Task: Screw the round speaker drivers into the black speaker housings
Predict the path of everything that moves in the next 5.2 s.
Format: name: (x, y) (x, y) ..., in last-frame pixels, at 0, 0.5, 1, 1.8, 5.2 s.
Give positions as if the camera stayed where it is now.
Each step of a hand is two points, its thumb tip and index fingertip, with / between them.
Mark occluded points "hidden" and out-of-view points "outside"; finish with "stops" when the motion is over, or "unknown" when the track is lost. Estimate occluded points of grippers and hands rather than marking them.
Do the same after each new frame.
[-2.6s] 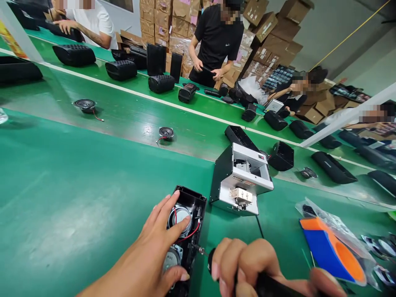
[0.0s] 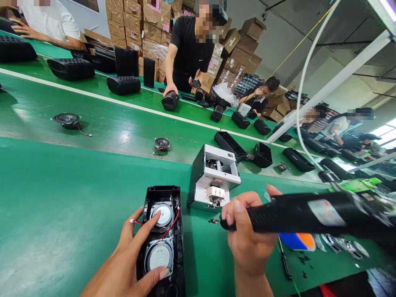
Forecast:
black electric screwdriver: (303, 214) (309, 262) (296, 207) (256, 234) hidden
black speaker housing: (161, 243) (162, 232) (160, 239) (162, 246) (164, 252)
left hand: (151, 253)/(158, 213) (189, 252)/(187, 266) (218, 174)/(225, 162) (152, 280)/(166, 226) outside/(177, 240)
right hand: (239, 197)/(269, 184) (265, 236)/(282, 246) (233, 188)/(261, 179) (199, 222)/(229, 200) unknown

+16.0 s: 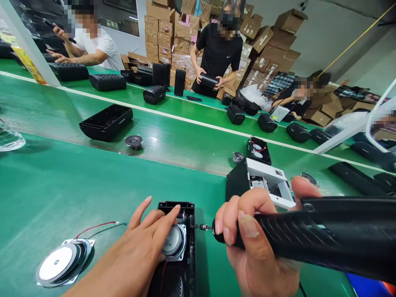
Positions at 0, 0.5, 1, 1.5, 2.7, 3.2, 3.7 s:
black electric screwdriver: (316, 233) (263, 189) (246, 187) (240, 202) outside (390, 233) outside
black speaker housing: (175, 254) (176, 251) (175, 249) (178, 253) hidden (186, 258) (184, 267)
round silver speaker driver: (173, 241) (172, 231) (172, 229) (174, 233) hidden (187, 241) (183, 242)
left hand: (157, 245)/(185, 208) (156, 249)/(179, 205) (155, 247)/(180, 203) (162, 256)/(177, 205) unknown
right hand: (246, 210)/(298, 181) (200, 194)/(226, 169) (194, 196)/(215, 171) (186, 207)/(204, 187) (327, 218)/outside (288, 213)/(329, 201) (264, 293)/outside

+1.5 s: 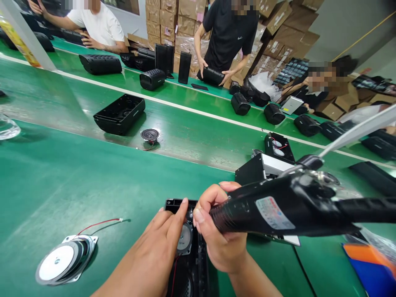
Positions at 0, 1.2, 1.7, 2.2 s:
black electric screwdriver: (263, 208) hidden outside hidden
black speaker housing: (186, 254) hidden (194, 259) (192, 269)
round silver speaker driver: (183, 238) hidden (197, 245) (192, 246)

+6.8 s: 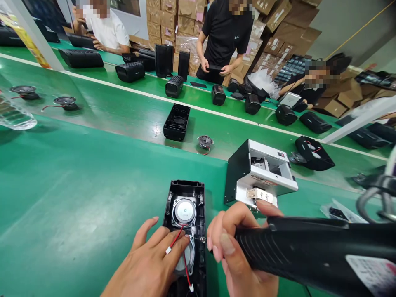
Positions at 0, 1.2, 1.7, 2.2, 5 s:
black electric screwdriver: (312, 252) (267, 231) (272, 237) outside outside
black speaker housing: (184, 238) (190, 242) (192, 235) (195, 229) hidden
round silver speaker driver: (184, 211) (187, 212) (191, 206) (194, 201) hidden
round silver speaker driver: (182, 255) (183, 258) (187, 247) (190, 238) hidden
right hand: (225, 230)/(254, 203) (202, 228)/(212, 220) (220, 234)/(243, 212) (297, 194)/(364, 190) (314, 198)/(375, 194)

